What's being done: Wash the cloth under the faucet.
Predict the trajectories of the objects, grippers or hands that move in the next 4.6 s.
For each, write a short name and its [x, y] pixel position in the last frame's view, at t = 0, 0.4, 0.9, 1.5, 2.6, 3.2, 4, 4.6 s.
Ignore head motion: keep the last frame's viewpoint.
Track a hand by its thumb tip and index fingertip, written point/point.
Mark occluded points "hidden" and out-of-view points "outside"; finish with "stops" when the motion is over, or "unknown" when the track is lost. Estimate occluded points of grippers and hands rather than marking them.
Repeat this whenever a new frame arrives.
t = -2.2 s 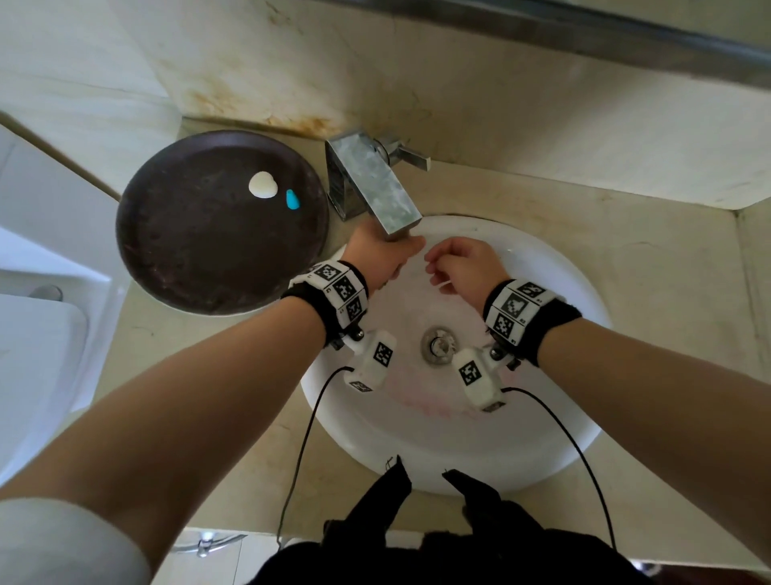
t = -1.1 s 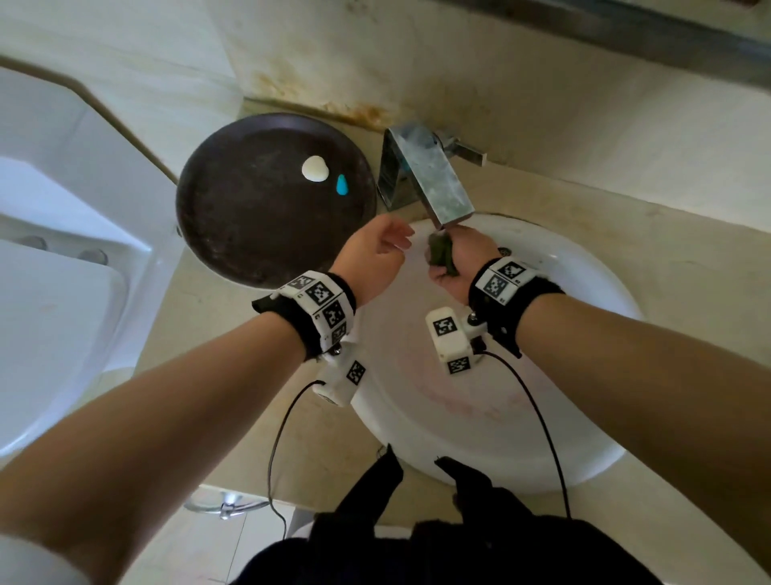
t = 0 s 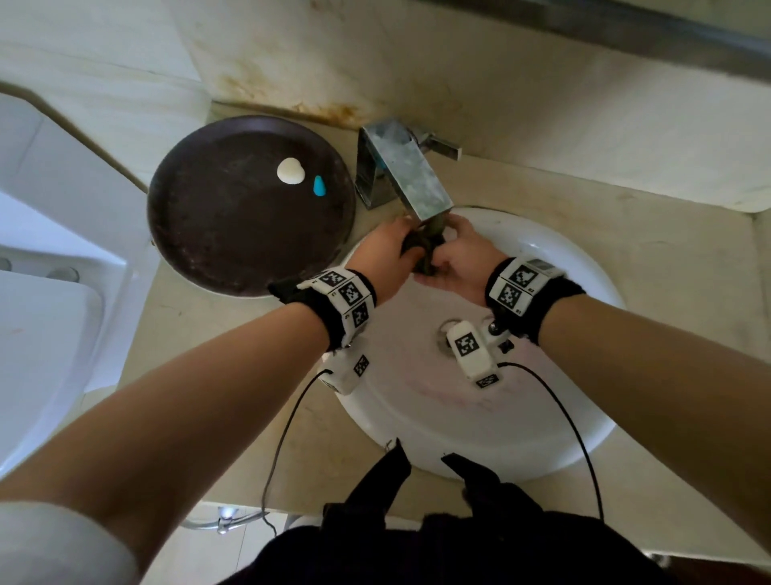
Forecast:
dark green cloth: [423, 245] [421, 241] [422, 230] [431, 235] [459, 283] [555, 275] [625, 271] hidden
left hand: [419, 247]/[422, 225] [451, 260]/[424, 216] [446, 235]/[430, 242] [443, 239]/[439, 239] [447, 293]/[461, 229] [516, 281]/[586, 193] [596, 272]/[615, 240] [554, 274]/[535, 273]
right hand: [427, 264]/[426, 221] [429, 252]/[428, 244] [458, 234]/[452, 228] [457, 197]/[469, 160] [476, 236]/[450, 265] [575, 224]/[575, 288] [669, 189]/[541, 279] [546, 319]/[581, 318]

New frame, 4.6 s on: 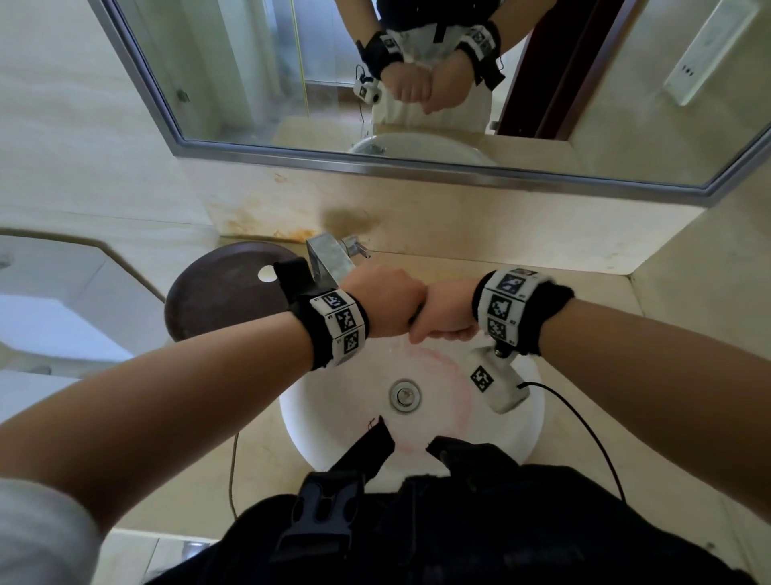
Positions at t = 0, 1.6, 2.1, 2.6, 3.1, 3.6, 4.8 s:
dark green cloth: hidden hidden hidden hidden [430, 344] [417, 356] [271, 346]
left hand: [412, 309]/[403, 311] [418, 288]/[418, 284] [411, 305]/[409, 305] [411, 339]/[405, 330] [429, 357]/[418, 342] [385, 337]/[395, 326] [252, 307]/[259, 309]
right hand: [413, 340]/[426, 332] [431, 288]/[430, 301] [428, 272]/[426, 304] [407, 294]/[428, 331] [427, 354]/[427, 339] [431, 330]/[438, 350] [276, 318]/[292, 312]

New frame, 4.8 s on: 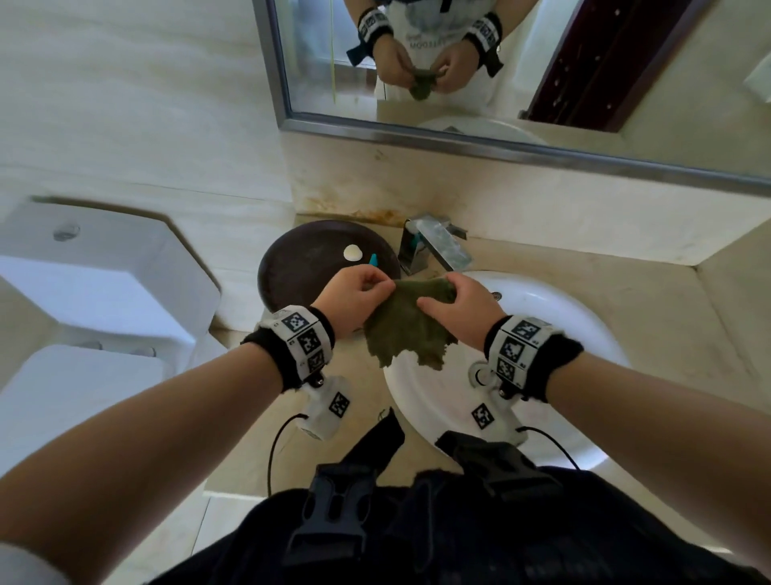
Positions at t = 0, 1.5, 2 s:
dark green cloth: [410, 321] [359, 303] [343, 300]
left hand: [395, 282]/[397, 284] [339, 284]/[348, 280] [319, 296]/[305, 278]
right hand: [416, 293]/[426, 288] [374, 312]/[376, 313] [370, 296]/[380, 277]

